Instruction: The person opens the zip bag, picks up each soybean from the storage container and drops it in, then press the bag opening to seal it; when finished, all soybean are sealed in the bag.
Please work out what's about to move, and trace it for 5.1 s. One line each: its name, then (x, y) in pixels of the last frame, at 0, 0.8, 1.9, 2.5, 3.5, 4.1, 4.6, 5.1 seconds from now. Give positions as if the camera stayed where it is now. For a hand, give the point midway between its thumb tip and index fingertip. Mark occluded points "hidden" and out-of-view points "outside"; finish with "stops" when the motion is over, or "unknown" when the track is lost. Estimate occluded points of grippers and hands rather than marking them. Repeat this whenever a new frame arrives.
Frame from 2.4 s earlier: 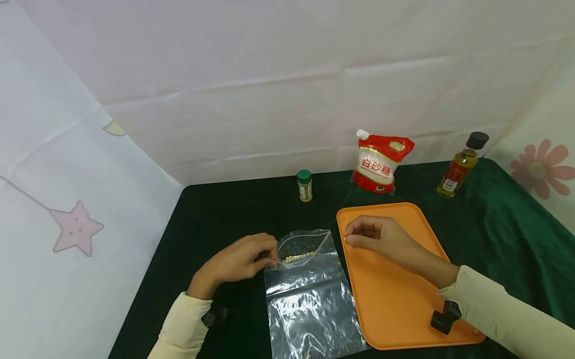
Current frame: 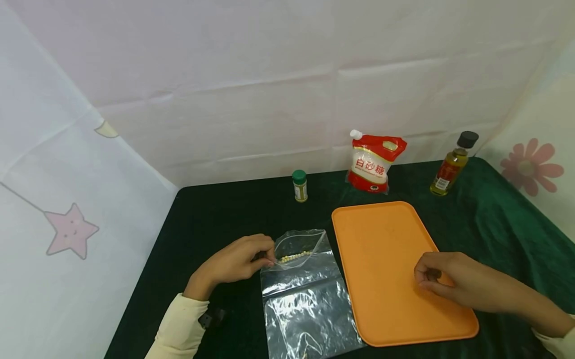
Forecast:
left hand: (265, 264) (266, 264) (264, 258) (258, 233) stops
right hand: (412, 285) (365, 240) (311, 230) (315, 228) (267, 238) (267, 242) (293, 236) (323, 231)

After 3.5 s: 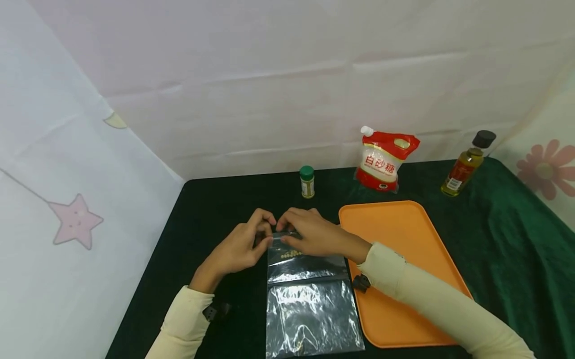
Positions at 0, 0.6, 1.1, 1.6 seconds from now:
right hand: (273, 235) (273, 239) (299, 233) (330, 230)

